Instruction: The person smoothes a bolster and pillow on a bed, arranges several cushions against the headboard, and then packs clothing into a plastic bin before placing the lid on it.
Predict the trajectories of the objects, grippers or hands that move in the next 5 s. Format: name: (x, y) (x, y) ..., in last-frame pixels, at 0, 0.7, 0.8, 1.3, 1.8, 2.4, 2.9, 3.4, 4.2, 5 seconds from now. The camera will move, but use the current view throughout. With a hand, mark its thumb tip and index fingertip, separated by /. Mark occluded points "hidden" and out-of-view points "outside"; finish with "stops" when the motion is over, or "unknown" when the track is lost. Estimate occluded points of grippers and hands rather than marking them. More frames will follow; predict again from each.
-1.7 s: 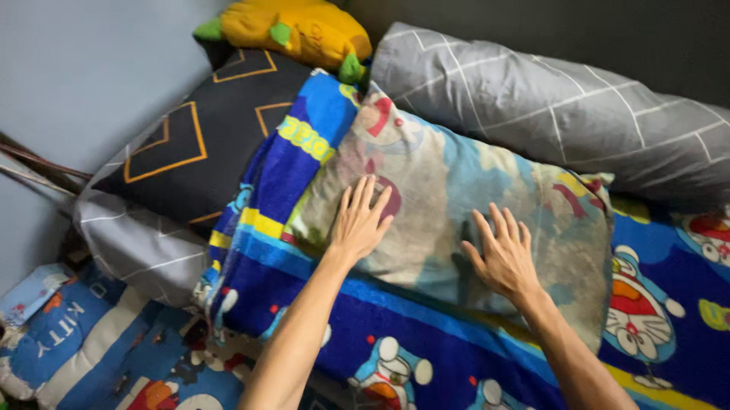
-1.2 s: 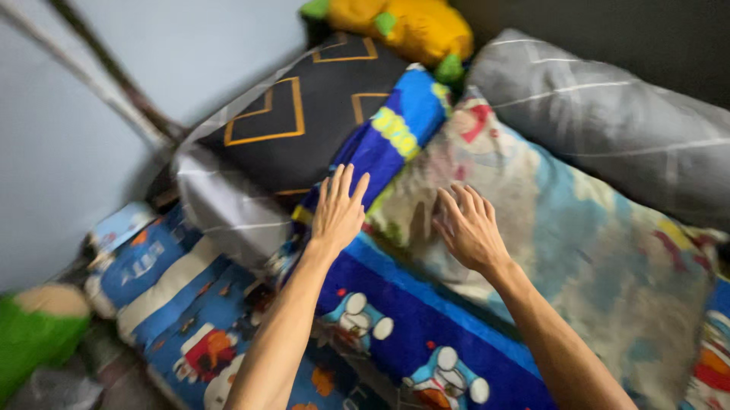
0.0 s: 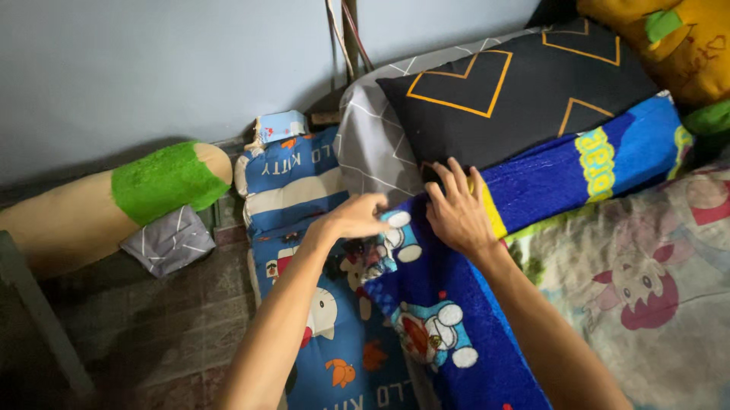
left hand: (389, 228)/(383, 207) (420, 228)/(425, 197) (419, 226)/(422, 201) (470, 236)/(478, 188) (441, 243)/(438, 209) (282, 233)/(273, 205) (153, 242)/(138, 216) (73, 276)/(48, 255) (28, 255)/outside (61, 226)/(54, 199)
right hand: (430, 208)/(428, 185) (427, 222)/(424, 213) (449, 213)/(444, 198) (476, 196)/(495, 158) (443, 231)/(445, 201) (363, 216)/(361, 183) (229, 219)/(218, 185) (151, 205)/(129, 173) (62, 215)/(37, 187) (119, 222)/(86, 191)

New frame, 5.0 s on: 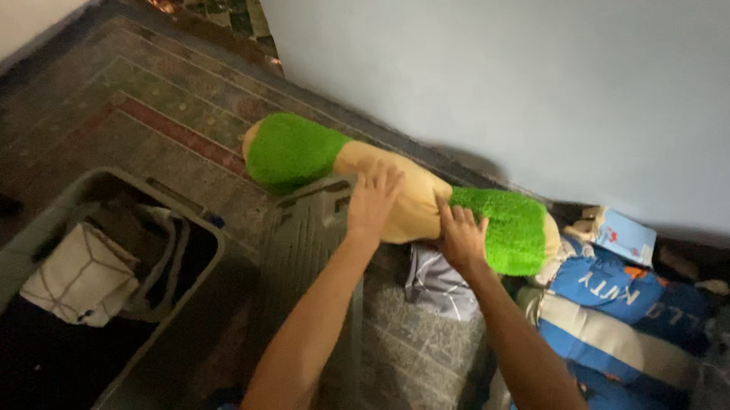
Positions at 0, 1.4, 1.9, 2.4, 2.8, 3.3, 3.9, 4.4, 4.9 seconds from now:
green and tan plush bolster: (396, 196) (670, 331) outside outside outside outside outside outside outside
left hand: (383, 196)/(402, 171) (585, 305)/(660, 288) outside outside unknown
right hand: (431, 234)/(438, 190) outside outside outside unknown

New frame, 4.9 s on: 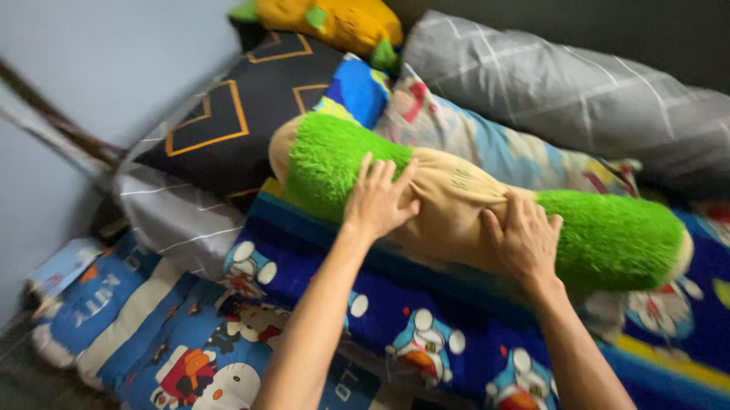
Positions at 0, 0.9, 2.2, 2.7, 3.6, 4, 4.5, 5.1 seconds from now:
green and tan plush bolster: (462, 208) (476, 236) (499, 270) stops
left hand: (419, 204)/(414, 158) (406, 211)/(438, 191) (483, 171)/(472, 161) (476, 160)/(460, 120) (474, 137)/(471, 105) (465, 144)/(466, 107) (442, 134)/(425, 98) (466, 180)/(465, 159)
right hand: (483, 213)/(507, 194) (564, 293)/(569, 245) (578, 215)/(585, 205) (537, 184)/(572, 174) (541, 156)/(575, 134) (533, 167)/(562, 141) (586, 187)/(621, 170) (560, 216)/(585, 196)

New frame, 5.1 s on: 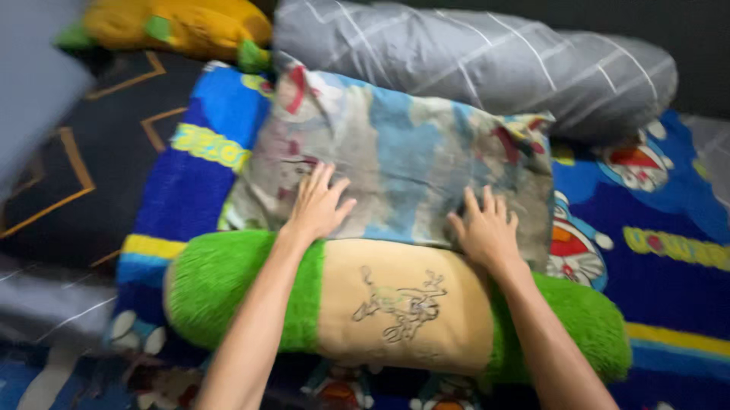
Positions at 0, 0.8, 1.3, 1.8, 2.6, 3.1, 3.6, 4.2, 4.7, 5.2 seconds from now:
green and tan plush bolster: (405, 305) (380, 314) (393, 300) (377, 290) (386, 317) (121, 261) stops
left hand: (353, 203)/(346, 180) (248, 275)/(222, 250) (353, 257)/(346, 220) (419, 261)/(409, 233) (316, 264)/(306, 226) (224, 296)/(196, 265) (162, 351)/(146, 313) (99, 338)/(86, 312) (75, 219)/(24, 192) (91, 208)/(44, 184)
right hand: (449, 216)/(467, 188) (362, 315)/(383, 290) (447, 288)/(465, 250) (514, 297)/(539, 270) (417, 287)/(431, 247) (264, 308)/(268, 258) (219, 329)/(223, 280) (133, 292)/(117, 252) (97, 166)/(74, 117) (113, 182)/(103, 146)

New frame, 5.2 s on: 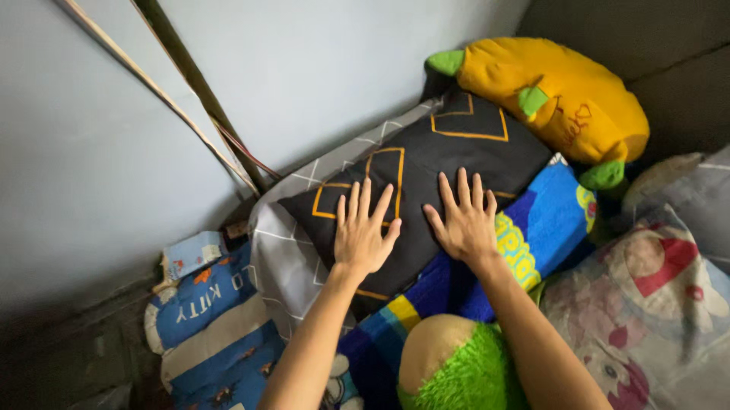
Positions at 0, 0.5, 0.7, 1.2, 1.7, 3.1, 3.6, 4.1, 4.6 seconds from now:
left hand: (399, 221)/(388, 182) (392, 226)/(383, 190) (385, 227)/(381, 192) (336, 198)/(329, 170) (335, 199)/(326, 169) (419, 154)/(414, 123) (418, 130)/(416, 113) (428, 107)/(429, 104) (480, 123)/(482, 98)
right hand: (427, 209)/(443, 173) (418, 216)/(436, 181) (418, 217)/(435, 180) (352, 185)/(369, 155) (357, 186)/(374, 158) (429, 191)/(450, 168) stops

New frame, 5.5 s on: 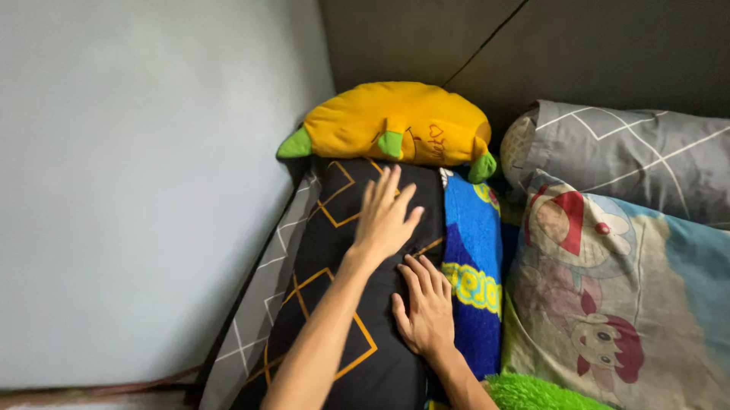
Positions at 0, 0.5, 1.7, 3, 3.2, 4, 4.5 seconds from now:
left hand: (419, 207)/(411, 180) (369, 258)/(352, 224) (294, 339)/(267, 325) (287, 401)/(250, 371) outside/(314, 393) (402, 305)/(386, 266) (387, 285)/(370, 256)
right hand: (395, 293)/(403, 263) (394, 295)/(402, 266) (309, 273)/(308, 237) (332, 388)/(329, 347) (349, 342)/(340, 315) (412, 294)/(416, 262) (413, 234)/(413, 203)

